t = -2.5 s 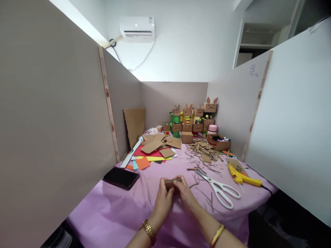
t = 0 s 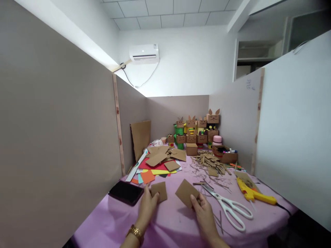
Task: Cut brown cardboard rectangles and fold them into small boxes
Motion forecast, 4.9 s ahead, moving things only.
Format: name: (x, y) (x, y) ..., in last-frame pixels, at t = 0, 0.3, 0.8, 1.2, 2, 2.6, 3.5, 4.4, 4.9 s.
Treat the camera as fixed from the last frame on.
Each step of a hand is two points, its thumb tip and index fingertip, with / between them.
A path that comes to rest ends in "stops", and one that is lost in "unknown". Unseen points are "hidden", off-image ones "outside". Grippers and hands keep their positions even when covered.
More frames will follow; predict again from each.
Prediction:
brown cardboard rectangle: (187, 193) (174, 199) (164, 198) (162, 200) (166, 181) (177, 203) (177, 202) (177, 202) (178, 199)
brown cardboard rectangle: hidden hidden hidden hidden (172, 179) (181, 197) stops
left hand: (159, 191)/(153, 182) (170, 193)/(166, 186) (162, 192)/(161, 187) (161, 193)/(160, 188) (163, 180)/(162, 177) (174, 201)/(168, 189) (175, 205)/(170, 193) (169, 193)/(171, 191) (172, 194)/(171, 192)
right hand: (192, 195)/(189, 194) (177, 198)/(176, 199) (167, 170)/(169, 163) (175, 165)/(175, 166) (186, 188)/(184, 186) (187, 197)/(181, 193) (182, 193)/(183, 198) (183, 201)/(182, 198) (184, 200)/(183, 199)

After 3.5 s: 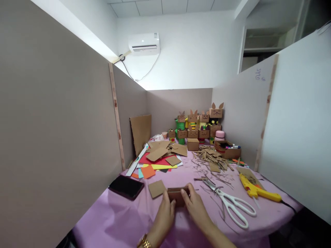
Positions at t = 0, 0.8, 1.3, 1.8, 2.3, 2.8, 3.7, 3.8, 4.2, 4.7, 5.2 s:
brown cardboard rectangle: (177, 197) (177, 197) (178, 194) (176, 196) (182, 191) (180, 196) (181, 193) (183, 196) (184, 200) (185, 202) (186, 203)
brown cardboard rectangle: (178, 192) (177, 192) (179, 191) (177, 192) (183, 187) (181, 192) (183, 190) hidden hidden hidden hidden
left hand: (175, 200)/(170, 188) (170, 188)/(171, 186) (173, 189)/(172, 186) unknown
right hand: (182, 188)/(183, 194) (183, 196)/(182, 193) (184, 196)/(183, 194) (184, 199)/(182, 193) (187, 191)/(189, 189) (189, 200)/(186, 192) (187, 195)/(188, 191) (188, 196)/(188, 190) (188, 194)/(188, 194) (187, 196)/(188, 195) (187, 199)/(186, 186)

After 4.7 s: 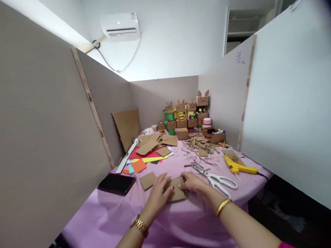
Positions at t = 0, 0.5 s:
left hand: (172, 189)/(172, 177) (176, 198)/(177, 184)
right hand: (177, 184)/(178, 183) (177, 186)/(176, 175)

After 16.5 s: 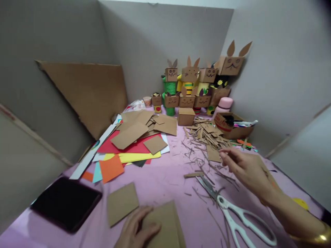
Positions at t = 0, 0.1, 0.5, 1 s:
brown cardboard rectangle: hidden (150, 219) (148, 221) (124, 207)
right hand: (224, 154)/(221, 155) (218, 172)/(215, 172) (191, 221)/(184, 217) (227, 226)/(219, 207)

